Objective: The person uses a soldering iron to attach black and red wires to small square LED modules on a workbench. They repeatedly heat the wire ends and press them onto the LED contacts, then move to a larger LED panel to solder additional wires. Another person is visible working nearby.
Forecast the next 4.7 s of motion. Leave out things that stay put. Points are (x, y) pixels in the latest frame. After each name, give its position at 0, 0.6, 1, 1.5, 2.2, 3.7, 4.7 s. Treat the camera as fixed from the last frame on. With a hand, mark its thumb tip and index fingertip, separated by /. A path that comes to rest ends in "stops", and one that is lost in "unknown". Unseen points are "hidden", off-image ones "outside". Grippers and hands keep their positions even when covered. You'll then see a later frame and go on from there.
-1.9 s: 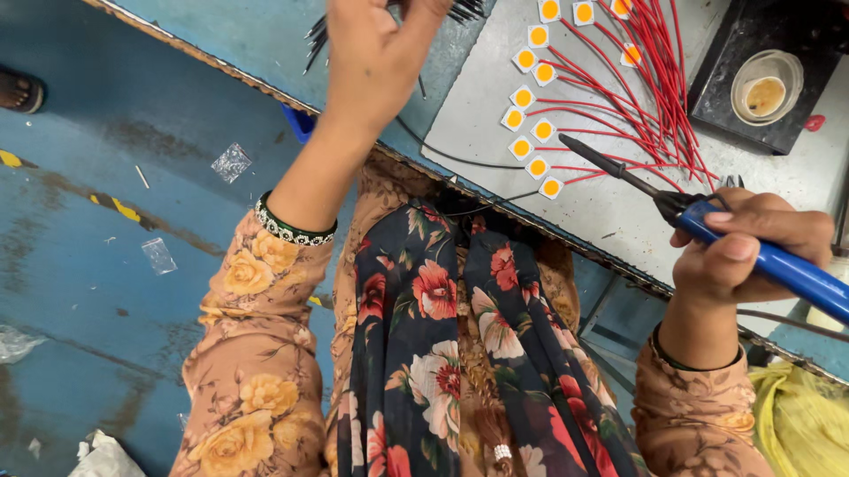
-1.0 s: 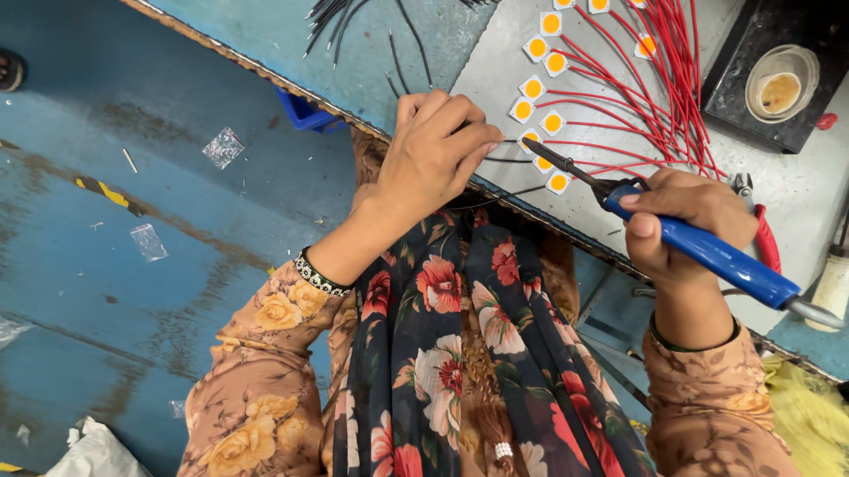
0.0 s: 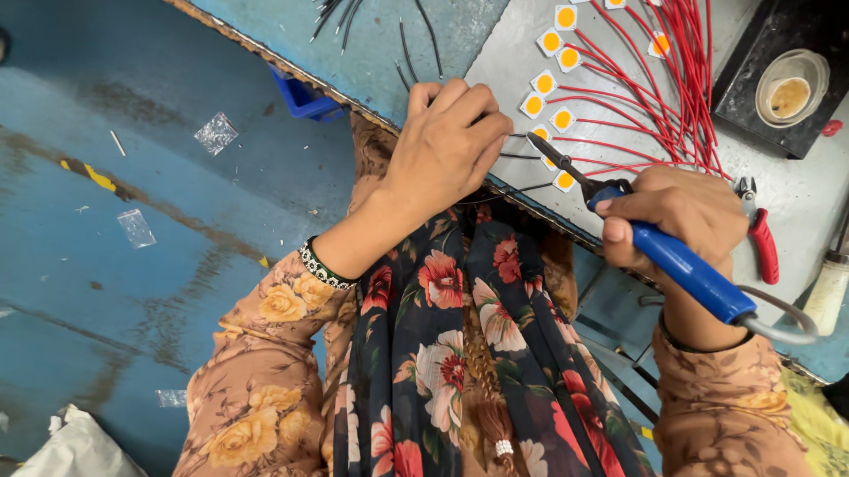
blue soldering iron: (634, 228) (655, 213) (653, 215) (647, 224) (645, 218) (647, 220) (625, 231)
left hand: (501, 139)/(504, 133) (503, 140)/(503, 133) (501, 138)/(504, 132) (501, 134)/(501, 128) (499, 136)/(502, 129) (503, 133)/(502, 124) (503, 129)/(498, 118)
right hand: (602, 206)/(622, 210) (628, 199)/(650, 190) (626, 198)/(647, 191) (632, 214)/(652, 204) (630, 208)/(645, 195) (641, 218)/(655, 199) (609, 222)/(628, 203)

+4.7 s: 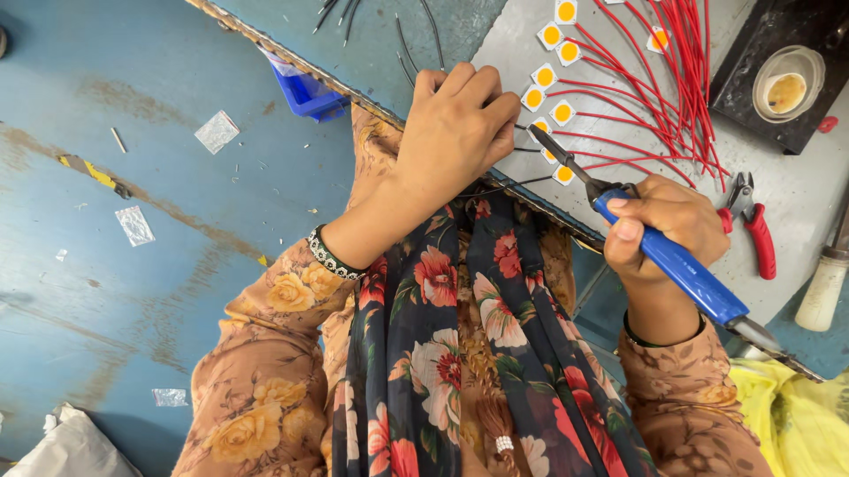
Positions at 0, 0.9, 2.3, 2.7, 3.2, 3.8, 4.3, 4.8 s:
blue soldering iron: (634, 227) (731, 210) (766, 202) (765, 206) (763, 207) (754, 204) (730, 206) (732, 200)
black wire: (519, 127) (517, 126) (458, 117) (518, 136) stops
black wire: hidden hidden hidden hidden (444, 48) (504, 76) (509, 123) (430, 144)
left hand: (512, 122)/(507, 110) (510, 121)/(506, 110) (432, 127)/(434, 113) (432, 137)/(433, 116) (429, 36)/(435, 33) (501, 84)/(508, 65) (500, 132)/(510, 113) (423, 154)/(425, 139)
right hand: (619, 217)/(637, 199) (789, 214)/(771, 204) (838, 229)/(795, 212) (835, 225)/(800, 214) (832, 231)/(800, 214) (819, 217)/(803, 203) (782, 226)/(760, 204) (793, 220)/(768, 201)

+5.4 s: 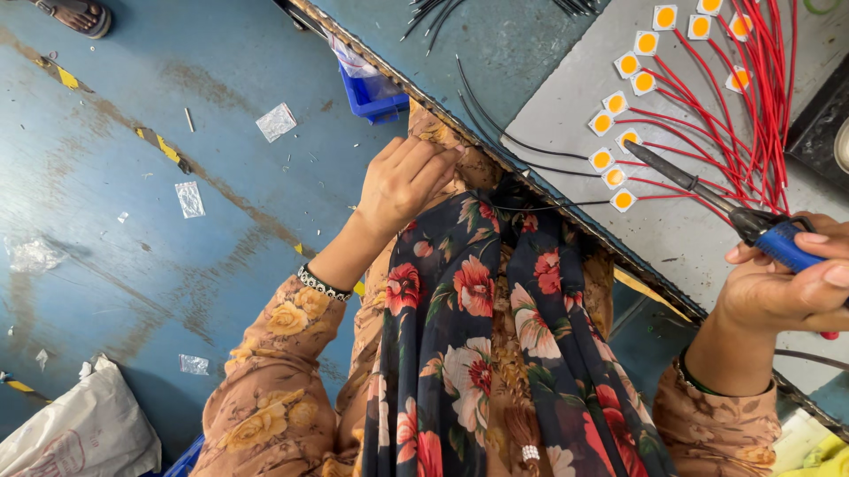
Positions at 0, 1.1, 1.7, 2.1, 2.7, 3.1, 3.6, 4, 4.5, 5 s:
blue soldering iron: (780, 238) (779, 238) (737, 216) (722, 205) (717, 202) (709, 201) (668, 214) (691, 213) (674, 212) (764, 206)
black wire: (454, 156) (559, 125) stops
left hand: (448, 167)/(451, 155) (567, 121)/(575, 107) (564, 129)/(557, 121) (563, 129)/(556, 122) (564, 128)/(554, 124) (560, 129)/(552, 122) (557, 133)/(548, 128) stops
right hand: (844, 264)/(802, 245) (820, 253)/(803, 230) (729, 218)/(734, 196) (710, 210)/(718, 187) (709, 205)/(717, 182) (689, 206)/(700, 182) (646, 201)/(660, 193) (667, 200)/(681, 190) (642, 194)/(655, 188) (807, 225)/(788, 208)

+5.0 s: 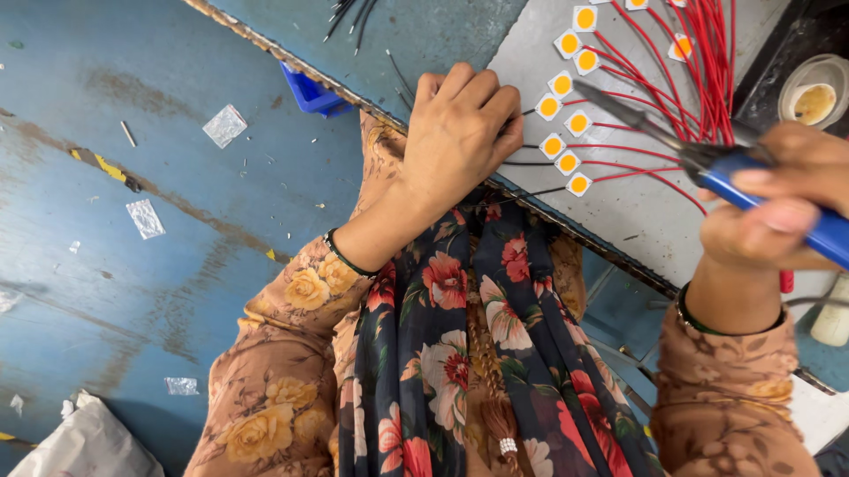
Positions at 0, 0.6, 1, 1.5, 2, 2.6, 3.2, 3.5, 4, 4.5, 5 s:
blue soldering iron: (736, 178) (787, 213) (804, 218) (806, 201) (828, 205) (794, 206) (724, 209) (717, 203) (710, 199) (686, 200) (724, 198)
black wire: (523, 114) (522, 107) (505, 168) stops
black wire: hidden hidden hidden hidden hidden (643, 96) (637, 81) (633, 79) (622, 82) (597, 98) (579, 109)
left hand: (518, 117)/(506, 114) (518, 112)/(508, 107) outside outside outside (535, 134)/(553, 114) (552, 123)/(555, 109) (553, 123)/(557, 111) (554, 123)/(557, 111) (548, 123)/(544, 115) (546, 122)/(538, 116)
right hand: (780, 197)/(761, 177) outside/(809, 217) outside/(821, 224) outside/(832, 217) outside/(848, 218) outside/(828, 209) (728, 216)/(724, 188) (708, 208)/(711, 184) (704, 201)/(706, 177) (659, 189)/(669, 180) (728, 196)/(722, 175)

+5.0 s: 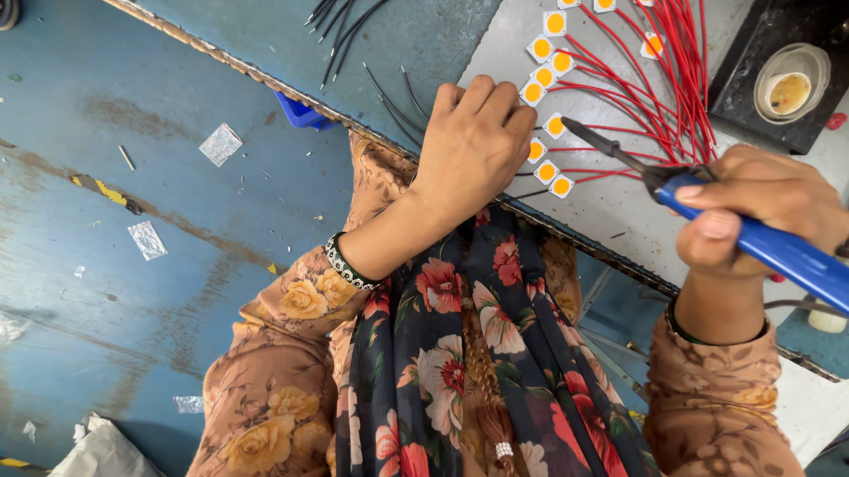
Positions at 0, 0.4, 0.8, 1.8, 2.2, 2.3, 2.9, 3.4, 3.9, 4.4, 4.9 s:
blue soldering iron: (700, 203) (710, 211) (736, 213) (757, 211) (764, 214) (764, 211) (837, 197) (824, 207) (784, 210) (763, 212) (748, 203)
black wire: (536, 129) (539, 131) (522, 159) (522, 159) (522, 159) (522, 159) hidden hidden hidden hidden hidden
black wire: hidden hidden hidden hidden hidden hidden (427, 109) (431, 106) (536, 112) (526, 120) (531, 121)
square LED module with red wire: (533, 93) (533, 93) (533, 95) (563, 141) stops
square LED module with red wire: (544, 77) (544, 77) (544, 77) (544, 77) (544, 77) (544, 77) (561, 95) (558, 125) stops
square LED module with red wire: (561, 62) (561, 62) (561, 62) (561, 62) (561, 62) (561, 62) (561, 62) (579, 73) (565, 97) stops
left hand: (525, 133)/(517, 128) (523, 135)/(516, 125) (505, 128)/(519, 113) outside unknown
right hand: (702, 201)/(698, 179) (729, 212)/(720, 185) (763, 224)/(753, 194) (795, 218)/(790, 198) (812, 213)/(793, 202) (825, 214)/(799, 200) outside/(843, 221) outside/(836, 222) outside/(823, 210) (812, 230)/(793, 198) (781, 215)/(775, 190)

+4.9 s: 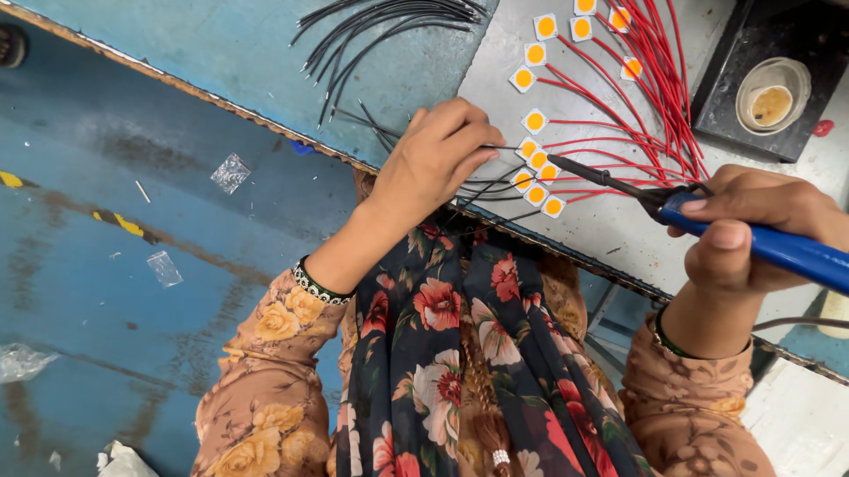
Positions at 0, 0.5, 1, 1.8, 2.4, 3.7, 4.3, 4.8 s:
blue soldering iron: (700, 216) (676, 208) (657, 206) (649, 204) (635, 209) (606, 220) (624, 212) (616, 218)
right hand: (727, 228)/(727, 202) (690, 220)/(699, 201) (645, 210)/(657, 194) (629, 203)/(643, 188) (606, 203)/(620, 193) (571, 204)/(592, 204) (594, 200)/(613, 194) (584, 206)/(606, 200)

